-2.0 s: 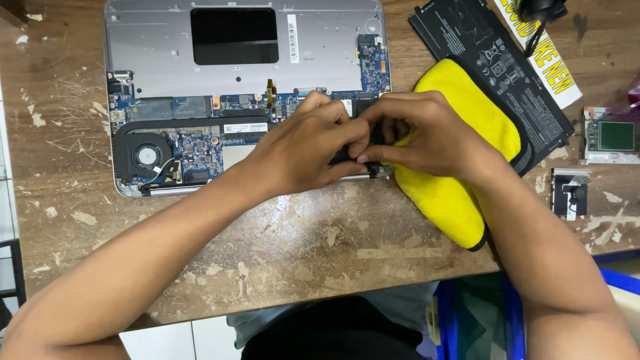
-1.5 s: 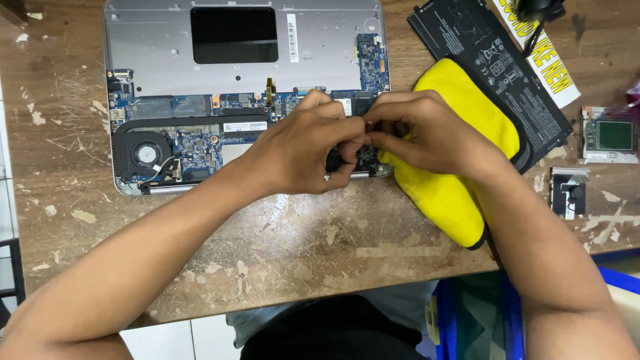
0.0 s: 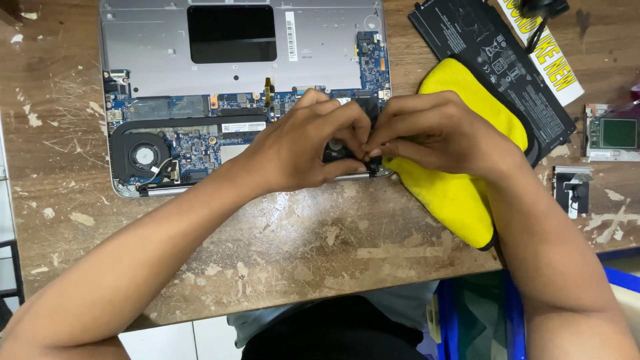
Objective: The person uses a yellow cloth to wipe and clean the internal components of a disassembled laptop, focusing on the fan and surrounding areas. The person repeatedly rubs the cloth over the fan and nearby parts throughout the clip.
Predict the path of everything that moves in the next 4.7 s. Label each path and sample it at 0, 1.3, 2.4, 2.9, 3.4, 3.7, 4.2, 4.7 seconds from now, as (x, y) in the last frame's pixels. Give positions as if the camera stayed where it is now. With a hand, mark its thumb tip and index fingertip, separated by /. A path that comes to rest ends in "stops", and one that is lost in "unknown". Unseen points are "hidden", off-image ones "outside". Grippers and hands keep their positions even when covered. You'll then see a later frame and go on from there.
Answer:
yellow cloth with black trim: (460, 165) (430, 181) (425, 191) (427, 195) (442, 194) (444, 194) (436, 193) (447, 194)
thin black antenna wire: (368, 152) (353, 138) (359, 144) (361, 146) (366, 149) (367, 148) (362, 145) (367, 147)
left hand: (365, 181)/(362, 142) (364, 140)/(357, 136) (358, 141)/(355, 138) (361, 147)/(357, 142) (363, 148)/(359, 146) (361, 150)/(360, 144) (358, 141)/(355, 139) (360, 141)/(355, 140)
right hand: (375, 150)/(367, 148) (362, 153)/(374, 147) (363, 178)/(363, 175) (365, 175)/(366, 173) (380, 183)/(372, 178) (388, 180)/(384, 171) (368, 180)/(368, 170) (393, 181)/(394, 173)

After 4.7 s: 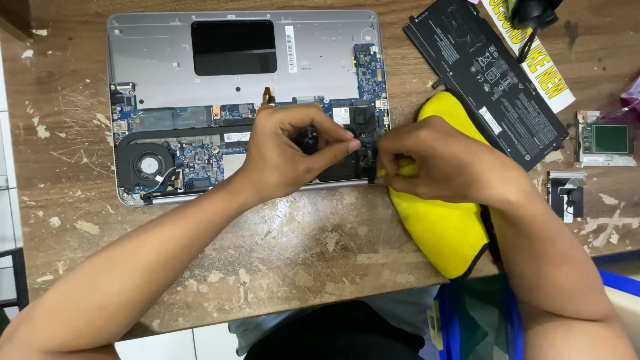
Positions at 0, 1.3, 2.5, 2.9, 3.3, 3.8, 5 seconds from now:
thin black antenna wire: (364, 149) (378, 142) (369, 166) (375, 203) (362, 183) (363, 137) (377, 154)
left hand: (356, 144)/(352, 143) (363, 182)/(358, 148) (359, 163)/(348, 160) (370, 179)/(370, 178) (359, 178)/(340, 172) (352, 129)/(315, 114) (368, 162)/(371, 153)
right hand: (390, 183)/(391, 175) (370, 161)/(369, 161) (376, 169)/(373, 167) (381, 171)/(372, 169) (381, 174)/(376, 172) (375, 139)/(382, 133) (394, 176)/(400, 166)

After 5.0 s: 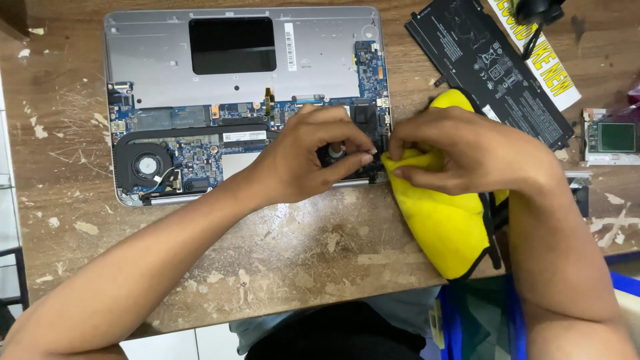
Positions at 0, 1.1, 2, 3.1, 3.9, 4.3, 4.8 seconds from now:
yellow cloth with black trim: (444, 195) (411, 198) (430, 204) (424, 200) stops
thin black antenna wire: (379, 155) (360, 147) (368, 146) (363, 144) hidden hidden hidden
left hand: (370, 163)/(373, 154) (363, 144)/(363, 144) (363, 143)/(363, 140) (367, 143)/(366, 138) (366, 143)/(366, 138) (353, 128)/(356, 129) (364, 142)/(366, 136)
right hand: (397, 176)/(403, 166) (358, 158)/(355, 152) (376, 182)/(362, 169) (361, 162)/(357, 152) (357, 155)/(355, 145) stops

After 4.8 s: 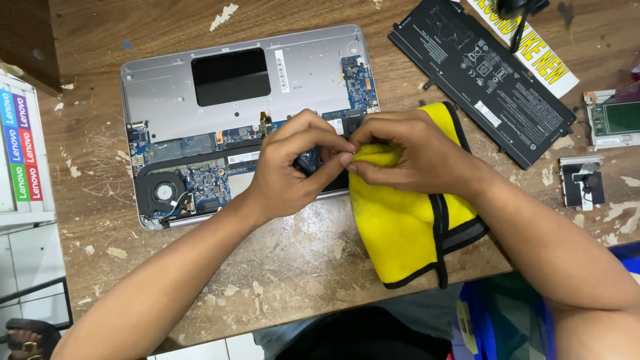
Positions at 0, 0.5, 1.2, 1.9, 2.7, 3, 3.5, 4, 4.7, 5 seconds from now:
yellow cloth with black trim: (415, 200) (413, 200) (413, 200) (417, 203) (440, 214) (450, 214) (450, 216) (410, 221) (404, 224) (420, 229)
thin black antenna wire: hidden hidden hidden (346, 163) (359, 164) hidden hidden hidden hidden hidden
left hand: (352, 153)/(353, 147) (348, 151)/(347, 152) (349, 156)/(348, 155) (347, 149)/(348, 149) (352, 152)/(351, 150) (354, 168)/(356, 147) (354, 176)/(356, 137) (350, 168)/(341, 159) (352, 184)/(342, 169) (353, 174)/(340, 168)
right hand: (351, 166)/(348, 155) (348, 164)/(347, 154) (351, 168)/(347, 160) (349, 178)/(344, 169) (379, 192)/(373, 189) (390, 193)/(389, 188) (391, 201)/(358, 164) (356, 178)/(344, 159) (339, 192)/(339, 184) (356, 189)/(351, 185)

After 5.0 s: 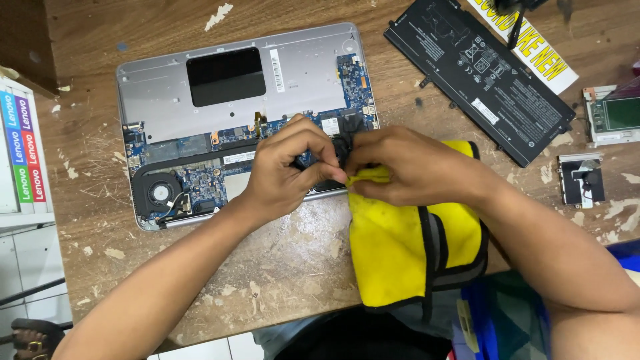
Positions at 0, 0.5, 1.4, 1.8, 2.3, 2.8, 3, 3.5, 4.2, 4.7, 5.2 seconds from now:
yellow cloth with black trim: (416, 226) (425, 228) (443, 198) stops
thin black antenna wire: hidden (353, 170) hidden hidden hidden hidden hidden (360, 199) (339, 155) (325, 136) hidden
left hand: (349, 172)/(337, 165) (349, 164)/(334, 161) (322, 148)/(345, 132) (361, 231)/(338, 205) (365, 214)/(373, 179) (364, 198)/(339, 204) (368, 198)/(352, 202) (363, 213)/(356, 199) (332, 148)/(335, 148) (306, 118)/(307, 131) (332, 137)/(301, 71)
right hand: (353, 187)/(348, 182) (370, 186)/(364, 179) (426, 125)/(414, 117) (380, 147)/(372, 146) (378, 177)/(376, 178) (374, 179)/(361, 177) (374, 177)/(358, 177) (374, 182)/(366, 173) (368, 183)/(369, 162) (369, 186)/(369, 162) (369, 193)/(369, 167)

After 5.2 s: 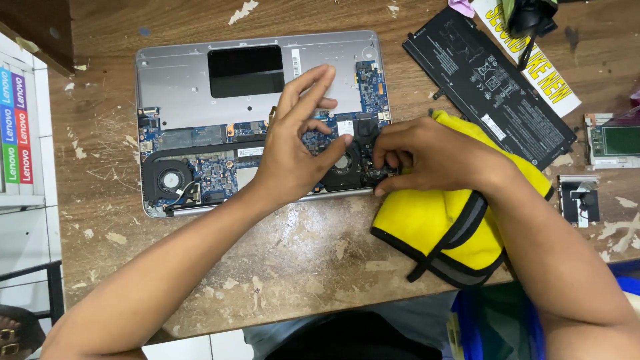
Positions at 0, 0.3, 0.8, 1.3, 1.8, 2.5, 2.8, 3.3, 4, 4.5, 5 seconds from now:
thin black antenna wire: hidden hidden hidden (361, 187) (371, 181) (364, 188) (360, 191) (384, 215) (376, 212) (377, 208) (377, 206)
left hand: (349, 139)/(328, 71) (356, 141)/(363, 128) (359, 155)/(377, 150) (360, 177)/(366, 171) (365, 173)/(363, 176) (361, 167)/(361, 174) (364, 164)/(363, 176) (379, 183)/(373, 185) (384, 191)/(387, 161) (377, 173)/(385, 169) (375, 172)/(378, 157)
right hand: (379, 197)/(380, 171) (379, 196)/(382, 173) (382, 186)/(375, 180) (382, 184)/(375, 180) (381, 181)/(387, 179) (381, 182)/(389, 177) (385, 185)/(387, 179) (392, 194)/(388, 176) (387, 187)/(385, 183) (385, 182)/(385, 175) (415, 148)/(426, 140)

